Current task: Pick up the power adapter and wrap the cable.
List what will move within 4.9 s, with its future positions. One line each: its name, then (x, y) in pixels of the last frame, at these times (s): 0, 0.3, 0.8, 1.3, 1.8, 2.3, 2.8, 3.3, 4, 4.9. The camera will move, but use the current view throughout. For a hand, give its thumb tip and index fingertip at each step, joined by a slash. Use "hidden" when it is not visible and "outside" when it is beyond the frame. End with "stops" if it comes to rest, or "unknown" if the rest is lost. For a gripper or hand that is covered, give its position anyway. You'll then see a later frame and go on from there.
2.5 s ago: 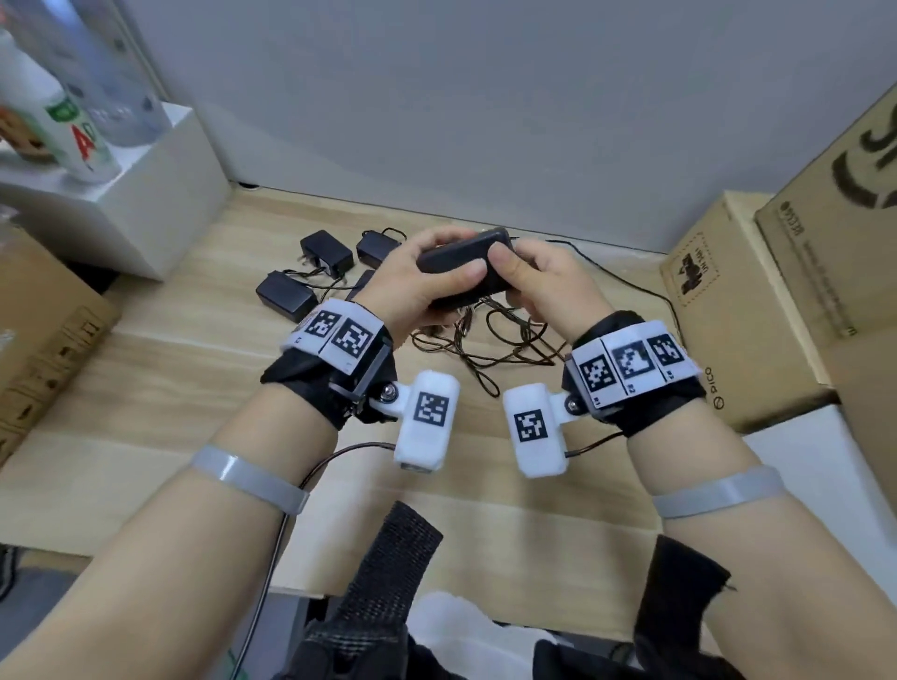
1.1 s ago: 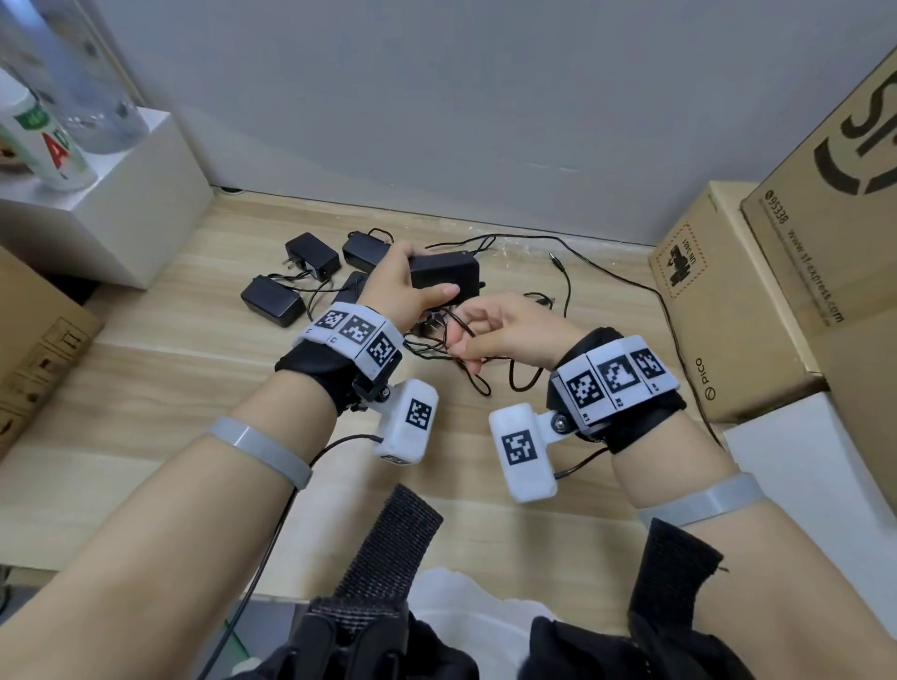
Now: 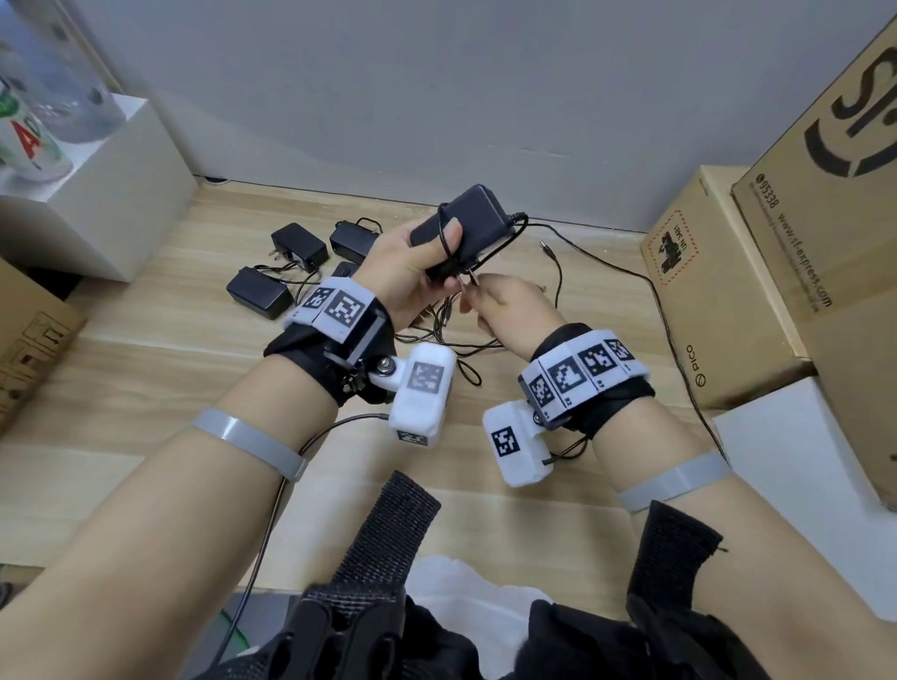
black power adapter with cable: (461, 230) (457, 248) (447, 254) (454, 332) (459, 232) (447, 270) (465, 293) (459, 263) (457, 302) (443, 271)
left hand: (461, 229)/(466, 234) (460, 243)/(447, 239) (450, 275)/(440, 246) (452, 349)/(460, 309) (461, 235)/(449, 222) (455, 292)/(449, 256) (476, 303)/(470, 264) (466, 277)/(445, 245) (467, 308)/(468, 281) (449, 279)/(429, 256)
right hand: (465, 283)/(465, 313) (449, 306)/(455, 341) (439, 265)/(471, 304) (500, 213)/(519, 253) (467, 293)/(478, 330) (447, 295)/(456, 316) (491, 255)/(484, 274) (452, 311)/(448, 330) (487, 281)/(479, 296) (451, 315)/(454, 316)

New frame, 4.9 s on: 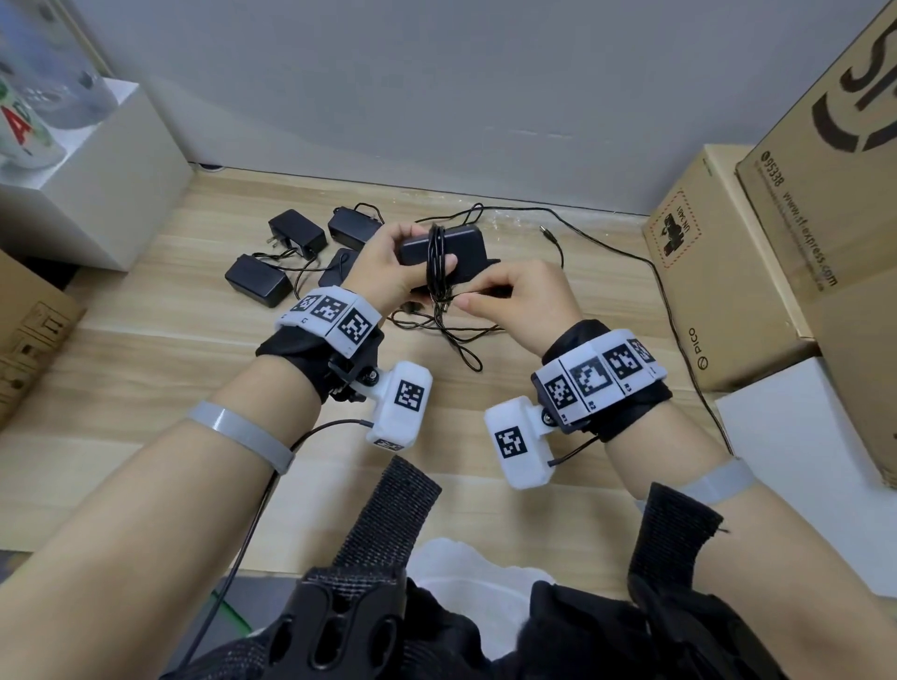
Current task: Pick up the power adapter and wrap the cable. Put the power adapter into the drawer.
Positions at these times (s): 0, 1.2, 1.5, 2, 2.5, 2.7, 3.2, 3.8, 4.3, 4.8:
black power adapter with cable: (443, 254) (460, 254) (459, 251) (450, 271) (450, 293) (458, 304) (482, 315) (450, 331) (425, 352) (278, 482)
left hand: (449, 262)/(428, 239) (463, 273)/(453, 231) (457, 260)/(455, 224) (456, 277)/(466, 237) (459, 298)/(459, 269) (459, 305)/(465, 278) (463, 303)/(466, 299) (467, 323)/(452, 286) (427, 341)/(402, 319) (283, 490)/(266, 471)
right hand: (452, 298)/(455, 299) (465, 257)/(476, 258) (466, 258)/(466, 256) (453, 260)/(472, 240) (457, 265)/(471, 274) (454, 255)/(465, 256) (485, 241)/(486, 244) (469, 306)/(457, 293) (447, 339)/(449, 343) (285, 477)/(285, 466)

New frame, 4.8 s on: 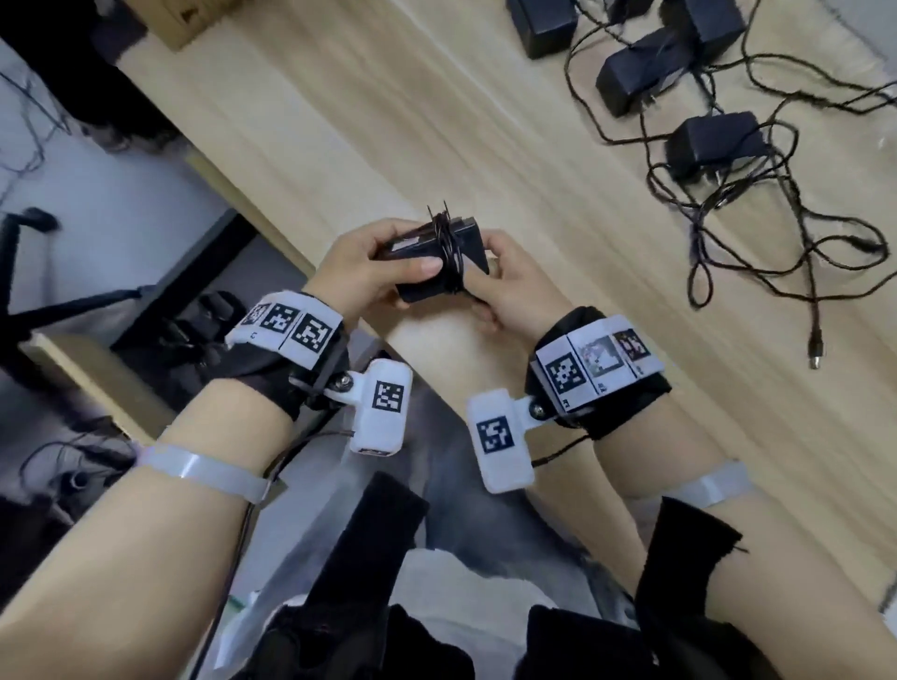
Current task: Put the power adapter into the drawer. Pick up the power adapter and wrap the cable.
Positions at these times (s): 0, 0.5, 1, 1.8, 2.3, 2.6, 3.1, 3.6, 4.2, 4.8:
black power adapter with cable: (439, 258) (225, 348) (251, 342) (185, 343) hidden hidden hidden hidden hidden hidden
black power adapter with cable: (715, 144) (715, 144) (715, 144) (715, 144) (715, 144) (731, 137) (732, 153) outside outside outside
left hand: (436, 268)/(434, 237) (216, 353)/(211, 337) (156, 411)/(107, 413) (169, 323)/(169, 299) (563, 142)/(582, 118) (718, 126)/(744, 91) (727, 187)/(743, 124) outside outside outside
right hand: (445, 257)/(450, 246) (240, 343)/(245, 343) (259, 337)/(267, 338) (234, 314)/(231, 306) (631, 170)/(622, 144) (726, 161)/(742, 116) (732, 188)/(764, 152) outside outside outside

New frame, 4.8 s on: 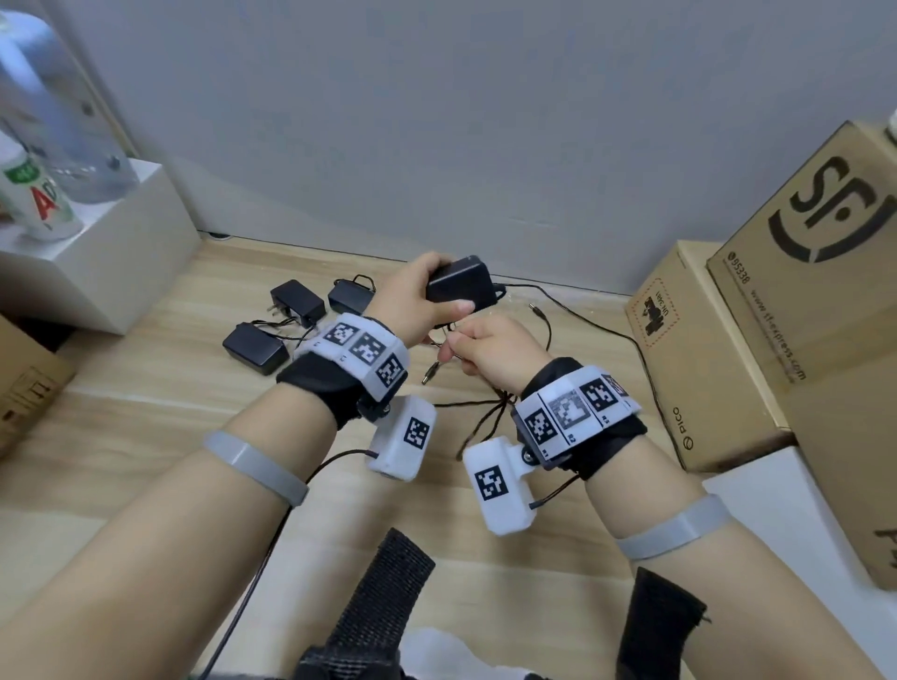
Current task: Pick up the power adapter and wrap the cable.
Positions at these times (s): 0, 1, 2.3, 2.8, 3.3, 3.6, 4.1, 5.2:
black power adapter with cable: (460, 286) (458, 303) (431, 359) (449, 356) (445, 292) (434, 316) (438, 378) (449, 320)
left hand: (470, 301)/(462, 268) (462, 319)/(474, 292) (425, 379)/(424, 336) (453, 384)/(462, 340) (455, 303)/(439, 285) (437, 336)/(425, 301) (434, 400)/(445, 358) (459, 342)/(443, 306)
right hand: (449, 334)/(441, 360) (485, 299)/(470, 314) (507, 288)/(495, 312) (494, 312)/(489, 332) (441, 352)/(445, 375) (432, 363)/(436, 374) (481, 323)/(471, 337) (442, 363)/(453, 392)

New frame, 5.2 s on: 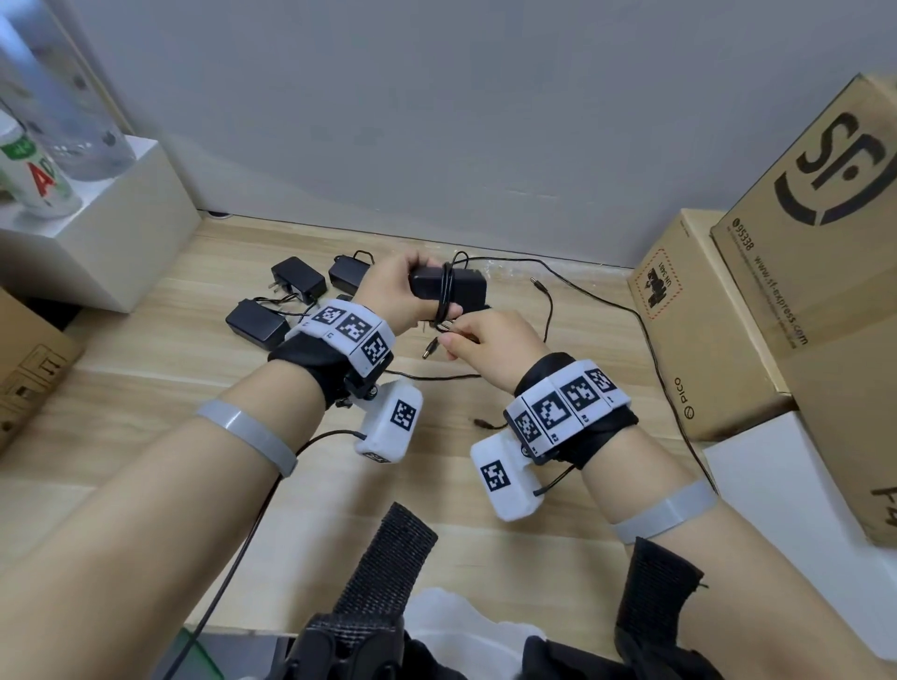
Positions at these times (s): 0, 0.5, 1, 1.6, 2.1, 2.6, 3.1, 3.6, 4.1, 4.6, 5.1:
black power adapter with cable: (447, 289) (447, 336) (460, 271) (441, 283) (458, 292) (460, 298) (466, 303) (449, 319) (452, 339) (483, 348) (454, 357)
left hand: (458, 312)/(442, 275) (454, 363)/(457, 318) (467, 287)/(454, 259) (455, 296)/(434, 267) (455, 299)/(453, 279) (459, 306)/(455, 286) (457, 311)/(460, 282) (449, 325)/(461, 300) (454, 342)/(458, 325) (460, 343)/(476, 322) (458, 342)/(456, 311)
right hand: (441, 332)/(453, 359) (482, 291)/(481, 310) (454, 322)/(439, 332) (464, 310)/(455, 300) (480, 275)/(488, 262) (471, 296)/(468, 292) (453, 296)/(474, 285) (453, 308)/(459, 298) (459, 305)/(453, 302) (482, 282)/(488, 289) (494, 322)/(470, 329)

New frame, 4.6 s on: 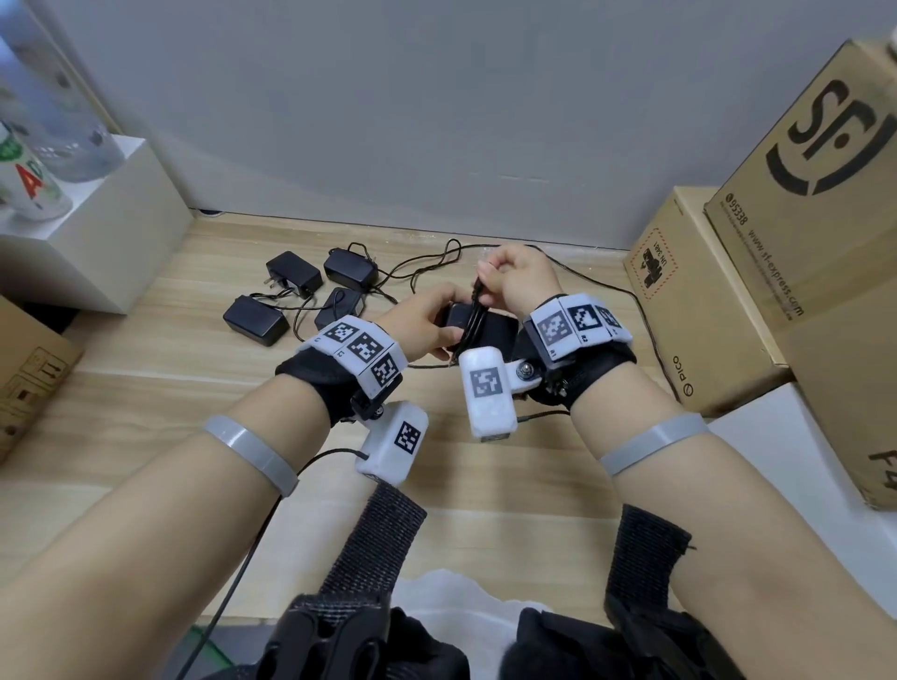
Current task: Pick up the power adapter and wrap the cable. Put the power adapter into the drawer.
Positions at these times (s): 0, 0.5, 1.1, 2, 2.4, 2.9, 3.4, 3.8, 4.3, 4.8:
black power adapter with cable: (481, 332) (452, 342) (452, 368) (120, 657) outside outside outside outside hidden hidden
left hand: (457, 329)/(473, 307) (455, 327)/(452, 296) (468, 327)/(432, 312) (109, 677)/(100, 645) outside outside outside outside (214, 459)/(212, 440) (335, 313)/(328, 293)
right hand: (477, 266)/(483, 273) (491, 307)/(467, 314) (450, 330)/(451, 348) (130, 630)/(144, 632) outside outside outside outside (254, 455)/(256, 458) (377, 321)/(365, 312)

